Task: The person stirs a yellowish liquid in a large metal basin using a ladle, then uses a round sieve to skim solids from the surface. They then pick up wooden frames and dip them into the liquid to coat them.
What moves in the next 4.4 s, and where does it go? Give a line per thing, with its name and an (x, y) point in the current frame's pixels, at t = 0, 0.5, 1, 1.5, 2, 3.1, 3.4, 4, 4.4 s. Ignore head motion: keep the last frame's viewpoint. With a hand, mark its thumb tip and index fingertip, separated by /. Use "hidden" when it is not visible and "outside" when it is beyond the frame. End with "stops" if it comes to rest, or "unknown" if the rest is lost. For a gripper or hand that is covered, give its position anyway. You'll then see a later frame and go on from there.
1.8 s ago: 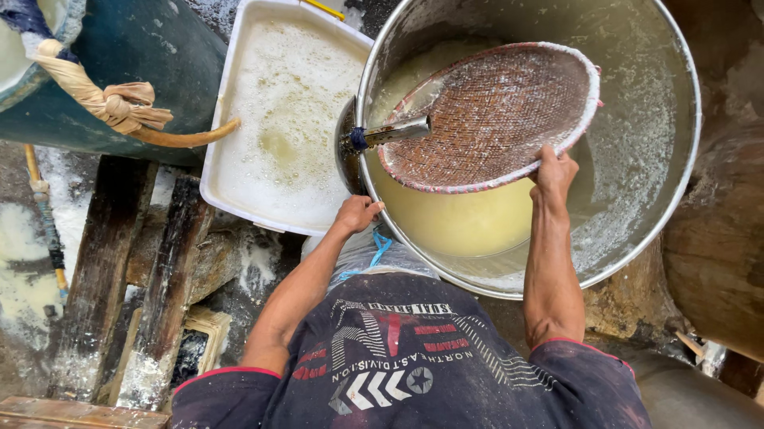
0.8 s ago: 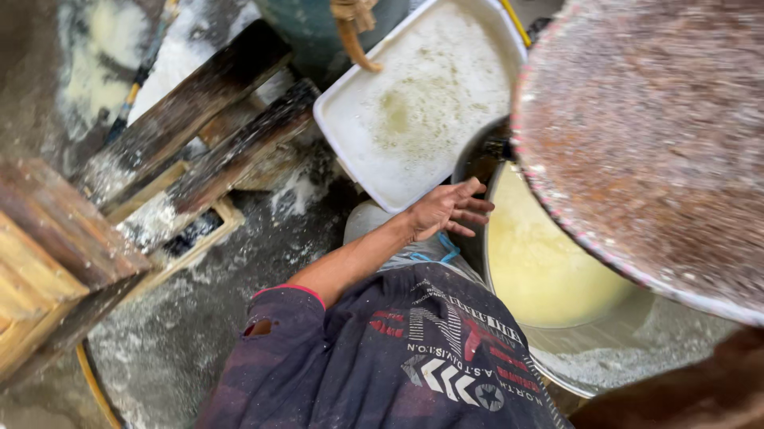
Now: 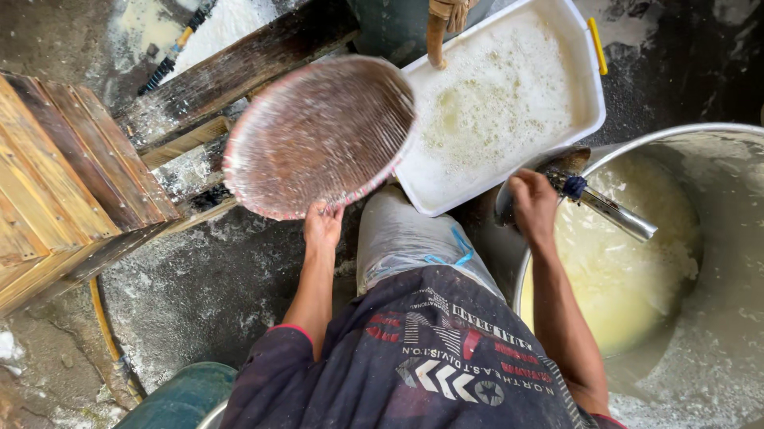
round woven bamboo sieve: (320, 137) (287, 86) (293, 109) stops
wide metal ladle with tube handle: (556, 187) (554, 186) (592, 172) (615, 315) (565, 330) (540, 237) (530, 230) (600, 215) (567, 236)
left hand: (321, 200)/(322, 196) (375, 133)/(377, 130) (452, 218)/(448, 213) (525, 209)/(529, 171) (521, 210)/(528, 176) (525, 214)/(533, 178) (524, 215)/(533, 179) (516, 210)/(524, 175) (518, 209)/(526, 174)
right hand: (515, 181)/(517, 172) (585, 223)/(597, 201) (665, 241)/(682, 242) (585, 323)/(579, 326) (556, 322)/(550, 322) (533, 257)/(529, 260) (526, 249)/(519, 255) (611, 273)/(627, 272) (594, 284)/(592, 281)

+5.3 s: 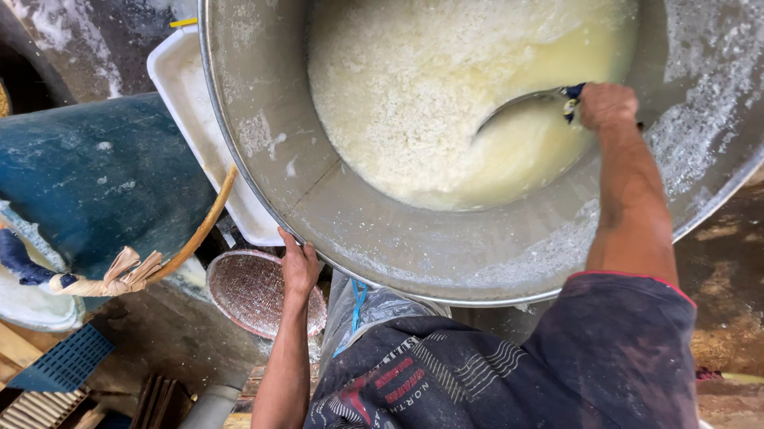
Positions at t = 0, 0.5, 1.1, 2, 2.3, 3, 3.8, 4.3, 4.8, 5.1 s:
wide metal ladle with tube handle: (540, 104) (507, 45) (399, 164) (513, 103) (516, 63) (525, 2) (502, 79) (438, 96) (404, 107) (453, 25)
right hand: (589, 105)/(593, 103) (534, 111)/(570, 72) (402, 202)/(390, 211) (490, 103)/(489, 109) (490, 69)/(492, 76) (508, 55)/(544, 48) (472, 126)/(471, 132) (426, 135)/(434, 140) (448, 160)/(463, 127) (507, 88)/(532, 43)

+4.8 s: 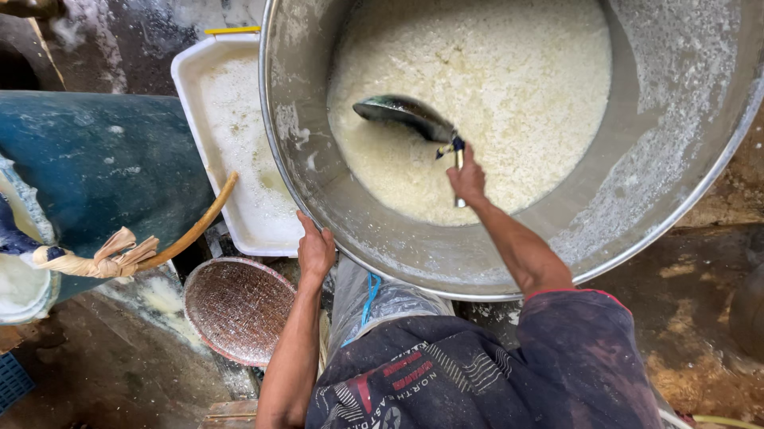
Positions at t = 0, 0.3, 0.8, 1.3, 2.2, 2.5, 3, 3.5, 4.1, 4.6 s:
wide metal ladle with tube handle: (418, 122) (470, 52) (483, 92) (495, 144) (456, 111) (293, 164) (269, 137) (277, 136) stops
left hand: (325, 231)/(294, 212) (324, 232)/(294, 212) (323, 233)/(292, 213) (323, 232)/(291, 212) (326, 220)/(298, 201) (337, 235)/(327, 221) (311, 266)/(302, 257) (306, 263)/(299, 250) (313, 277)/(307, 260) (304, 284)/(297, 268)
right hand: (455, 171)/(469, 144) (512, 109)/(535, 72) (520, 118)/(525, 117) (536, 157)/(537, 149) (529, 158)/(547, 140) (380, 176)/(365, 161) (293, 129)/(282, 123) (341, 257)/(342, 234) (378, 261)/(392, 257) (372, 262)/(387, 251)

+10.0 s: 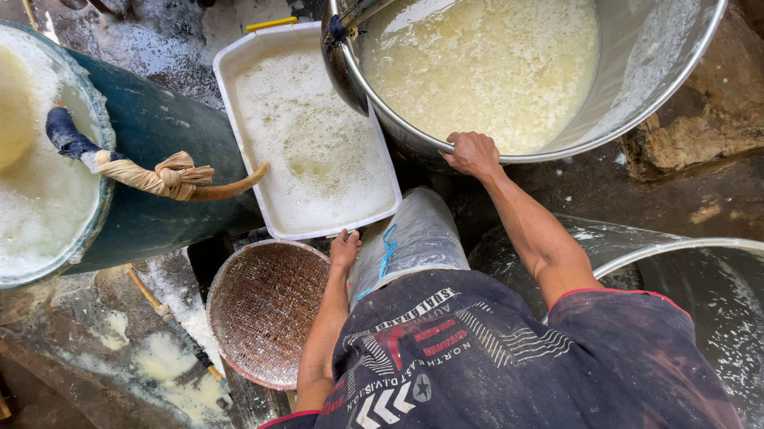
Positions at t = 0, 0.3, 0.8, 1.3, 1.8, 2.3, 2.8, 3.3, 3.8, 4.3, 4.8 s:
round woven bamboo sieve: (271, 313) (271, 313) (271, 313) (271, 313) (271, 313) (271, 313) (271, 313) (278, 314) (267, 321) (285, 321) (155, 367)
left hand: (358, 230)/(346, 226) (358, 231)/(347, 227) (359, 231)/(347, 226) (357, 230)/(345, 226) (356, 231)/(345, 226) (354, 232)/(353, 230) (328, 265)/(342, 266) (346, 298)/(356, 282) (328, 302)/(335, 297) (360, 350)/(355, 344) (310, 388)/(293, 372)
right hand: (442, 154)/(450, 145) (441, 153)/(450, 145) (442, 154)/(451, 145) (442, 155)/(451, 145) (442, 153)/(450, 145) (443, 153)/(450, 147) (453, 149)/(470, 144) (458, 148)/(474, 137) (344, 211)/(327, 186) (293, 261)/(296, 223) (288, 250)/(267, 239)

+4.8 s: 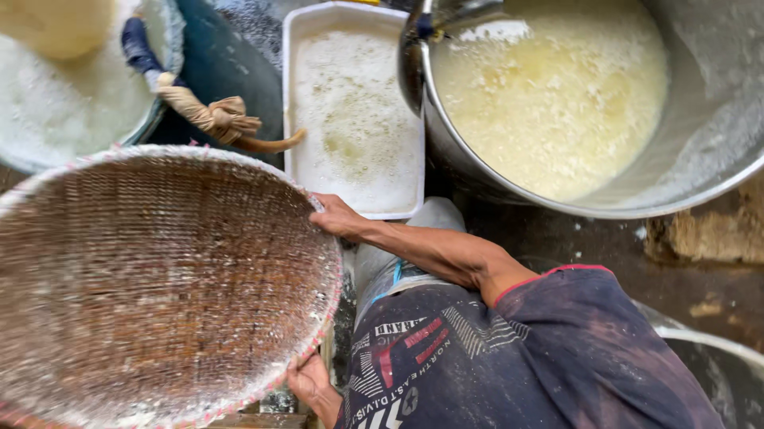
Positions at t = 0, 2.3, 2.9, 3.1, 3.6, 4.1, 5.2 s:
round woven bamboo sieve: (155, 290) outside (560, 128) (545, 116) (562, 47) (554, 54) (563, 43)
left hand: (292, 355)/(279, 335) outside (449, 133)/(446, 136) (446, 122)/(443, 121) (456, 72)/(455, 67) (455, 83)/(455, 77) (470, 69)/(451, 68)
right hand: (314, 219)/(296, 202) outside (663, 146)/(663, 148) (641, 138)/(641, 139) (647, 89)/(647, 91) (637, 94)/(637, 94) (640, 74)/(658, 72)

